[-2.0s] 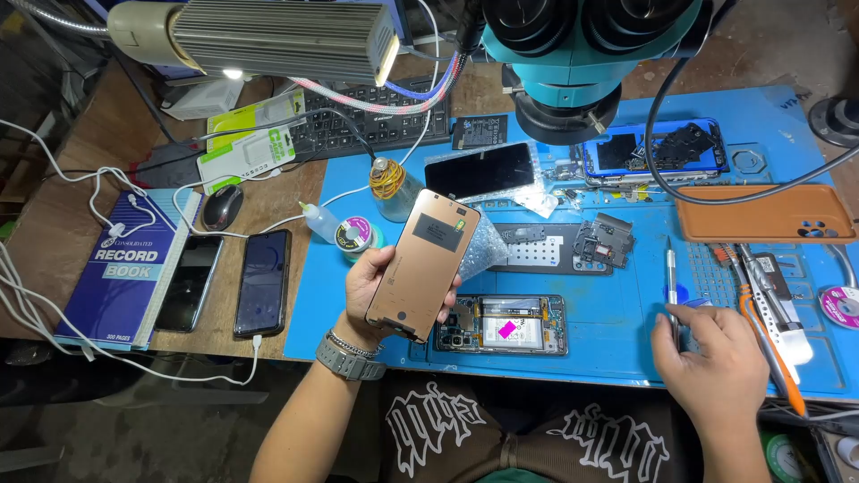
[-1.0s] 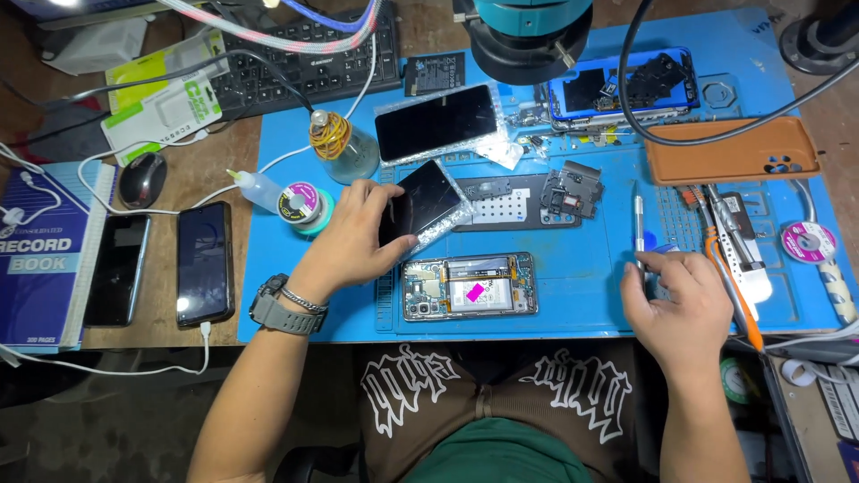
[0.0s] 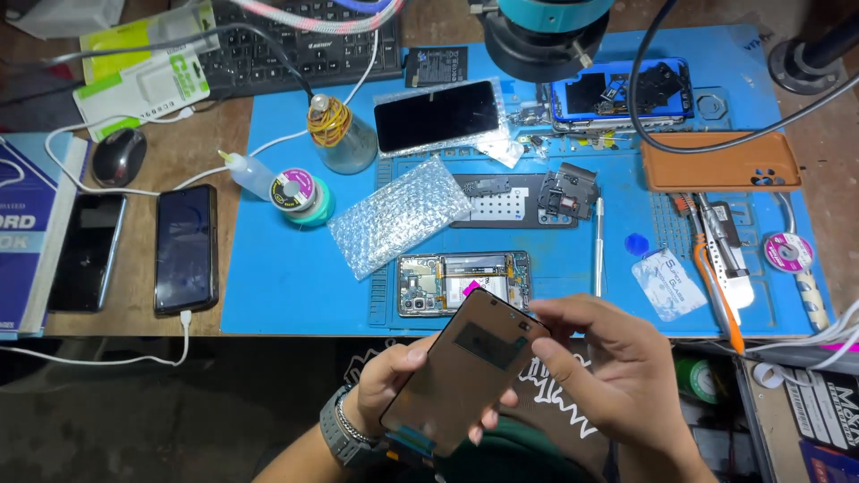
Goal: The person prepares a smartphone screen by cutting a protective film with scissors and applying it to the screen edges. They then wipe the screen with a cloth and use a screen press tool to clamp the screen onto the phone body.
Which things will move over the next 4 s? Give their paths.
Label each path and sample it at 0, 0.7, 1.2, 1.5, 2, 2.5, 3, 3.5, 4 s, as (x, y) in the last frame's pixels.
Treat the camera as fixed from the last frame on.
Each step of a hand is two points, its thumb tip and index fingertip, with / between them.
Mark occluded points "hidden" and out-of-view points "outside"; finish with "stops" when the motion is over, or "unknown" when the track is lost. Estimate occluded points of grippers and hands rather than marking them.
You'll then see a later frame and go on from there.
replacement phone screen with copper-coloured back: (460, 372) (473, 418) (477, 425) (475, 420) (479, 400) (483, 386) (491, 372) (495, 374) (492, 402)
left hand: (425, 354)/(506, 340) (484, 380)/(493, 365) (487, 385)/(493, 350) (484, 387)/(490, 349) (484, 385)/(483, 342) (487, 388)/(483, 343) (488, 390)/(487, 348) (492, 394)/(494, 351) (485, 386)/(490, 350)
right hand: (540, 342)/(534, 308) (520, 369)/(509, 353) (569, 398)/(570, 360) (563, 397)/(562, 359) (533, 402)/(544, 357) (526, 391)/(538, 352) (523, 377)/(534, 334) (522, 377)/(525, 336) (516, 378)/(512, 359)

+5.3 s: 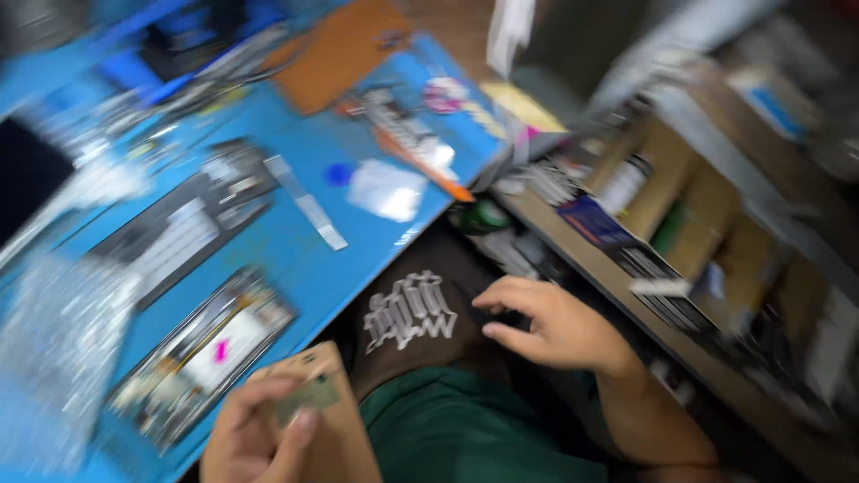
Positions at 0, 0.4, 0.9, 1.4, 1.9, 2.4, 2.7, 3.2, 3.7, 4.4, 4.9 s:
replacement phone screen with copper-coloured back: (319, 429) (335, 395) (331, 399) (293, 422) outside outside outside outside outside outside outside
scissors with black and white handles: hidden hidden hidden hidden (447, 305) (429, 309) (429, 308) (430, 313) (423, 316) (415, 321) (408, 324)
left hand: (313, 406)/(299, 384) (333, 383)/(314, 357) (314, 361)/(310, 319) (277, 386)/(273, 349) (262, 439)/(269, 383) (268, 440)/(278, 389) (266, 444)/(268, 383) (263, 454)/(267, 389) (271, 452)/(273, 388) (274, 455)/(277, 382) (287, 452)/(290, 379)
right hand: (489, 327)/(476, 305) (765, 289)/(757, 295) unknown

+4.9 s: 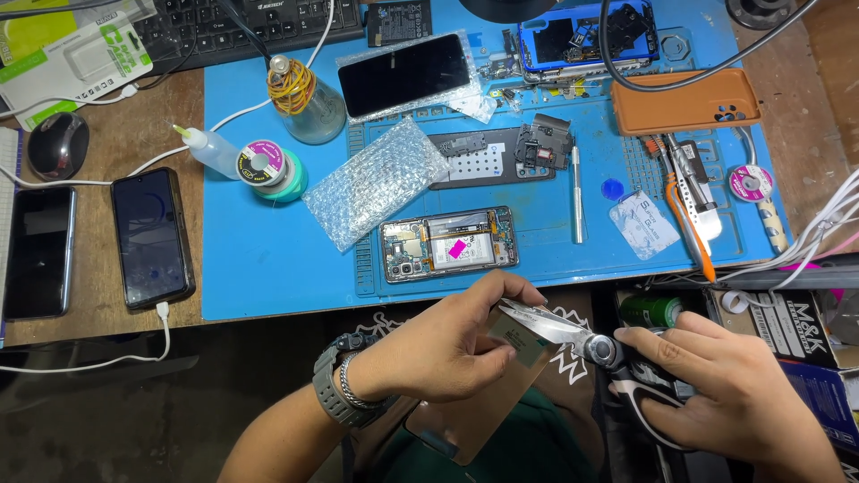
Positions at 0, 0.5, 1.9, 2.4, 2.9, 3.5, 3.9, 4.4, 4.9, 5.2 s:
replacement phone screen with copper-coloured back: (479, 382) (477, 379) (428, 319) (365, 152) (384, 154) (376, 174) (370, 175) (347, 178) stops
opened phone body with black front: (448, 244) (448, 244) (448, 244) (448, 244) (448, 244) (448, 244) (448, 244) (455, 247) (451, 216) (469, 180)
left hand: (508, 350)/(541, 308) (503, 345)/(535, 295) (440, 254)/(439, 268) (357, 144)/(360, 142) (423, 140)/(434, 106) (418, 190)/(393, 136) (409, 207)/(387, 146) (406, 286)/(414, 219) (408, 208)/(397, 163) (445, 113)/(448, 117)
right hand: (642, 384)/(624, 336) (659, 379)/(638, 335) unknown

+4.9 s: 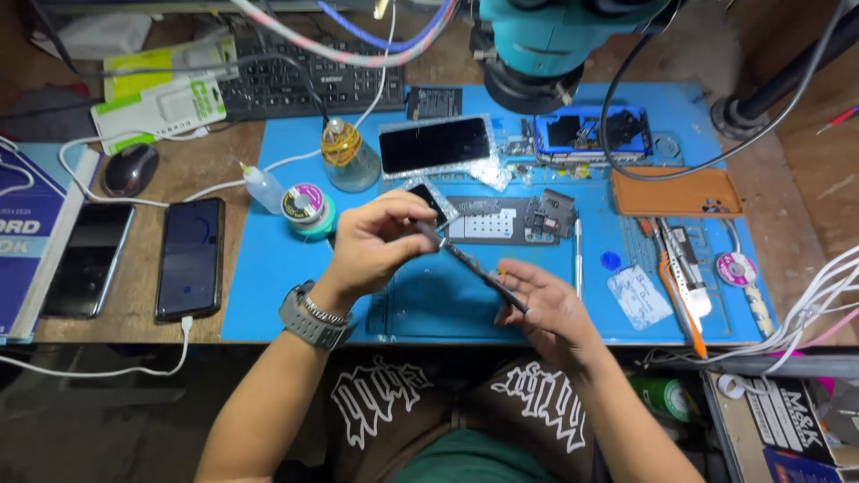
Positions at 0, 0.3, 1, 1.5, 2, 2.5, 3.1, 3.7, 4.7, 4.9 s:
opened phone body with black front: (470, 266) (487, 237) (474, 249) (467, 243) (467, 245) (471, 246) (472, 253) (467, 254) (455, 246) (459, 242)
left hand: (435, 253)/(430, 214) (474, 178)/(476, 182) (469, 206)/(475, 187) (472, 214)/(472, 191) (470, 212)/(471, 191) (476, 234)/(476, 205) (471, 227)/(478, 207) (467, 231)/(469, 212) (456, 232)/(463, 209) (463, 233)/(470, 208)
right hand: (526, 316)/(503, 265) (516, 281)/(513, 263) (511, 286)/(497, 294) (500, 218)/(497, 212) (517, 218)/(507, 225) (505, 230)/(501, 233) (520, 245)/(512, 246) (497, 248)/(501, 235) (488, 257)/(488, 250) (485, 243)/(490, 239)

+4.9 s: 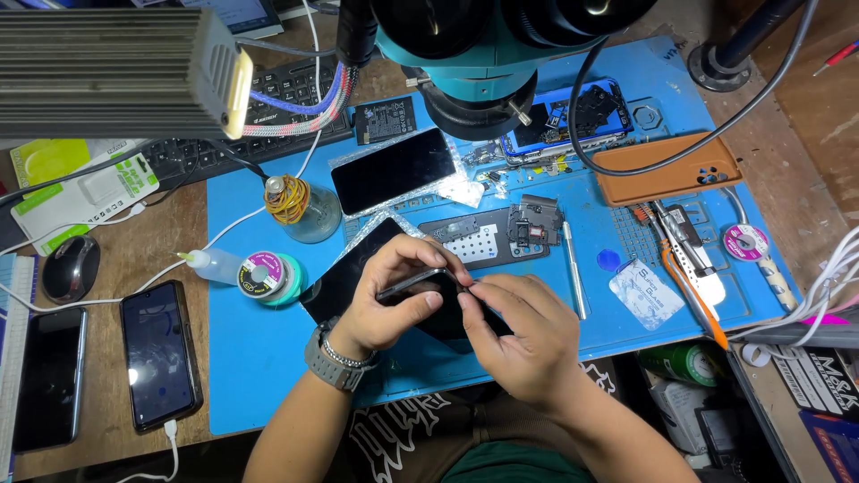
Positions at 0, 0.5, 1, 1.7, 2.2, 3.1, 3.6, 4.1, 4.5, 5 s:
opened phone body with black front: (436, 305) (432, 311) (445, 316) (425, 348) (441, 339) (455, 304) (452, 310) (445, 304) (451, 298) (456, 301)
left hand: (437, 297)/(439, 267) (444, 312)/(443, 283) (440, 314)/(439, 287) (404, 360)/(410, 364) (410, 347)/(419, 342) (432, 303)/(437, 275) (430, 301)/(437, 276) (427, 294)/(438, 265) (432, 284)/(439, 255) (436, 289)/(442, 257)
right hand: (466, 297)/(470, 292) (477, 286)/(475, 305) (492, 275)/(483, 291) (467, 374)/(476, 361) (509, 330)/(505, 328) (593, 377)/(590, 395) (563, 347)/(553, 361) (576, 371)/(567, 366) (563, 370)/(558, 376) (566, 364)/(569, 375)

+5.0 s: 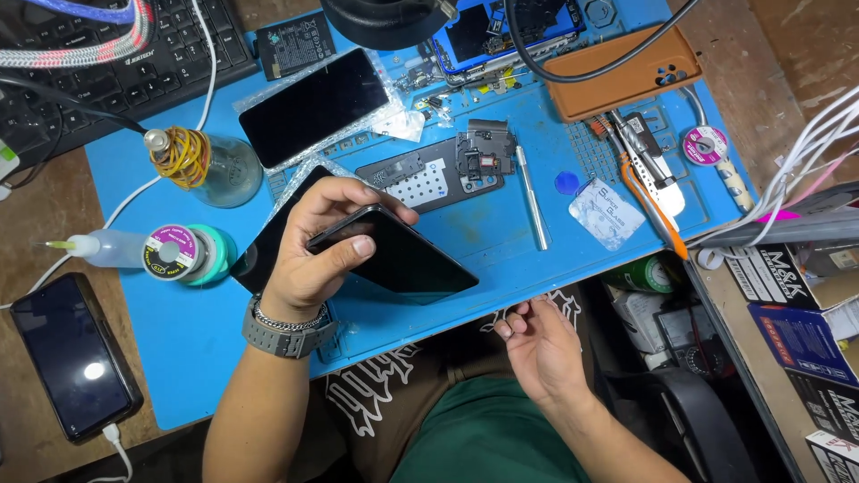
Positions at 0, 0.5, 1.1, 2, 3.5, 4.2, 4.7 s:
opened phone body with black front: (395, 252) (389, 256) (396, 261) (393, 265) (381, 274) (405, 230) (368, 239)
left hand: (369, 242)/(371, 202) (369, 245)/(373, 205) (379, 240)/(379, 202) (389, 243)/(382, 201) (361, 241)/(365, 214) (362, 200)/(366, 177) (324, 192)/(339, 194)
right hand: (531, 297)/(534, 308) (538, 307)/(532, 304) (486, 354)/(482, 338) (440, 244)/(435, 263) (458, 261)/(449, 256) (446, 258)/(440, 257) (550, 269)/(542, 244)

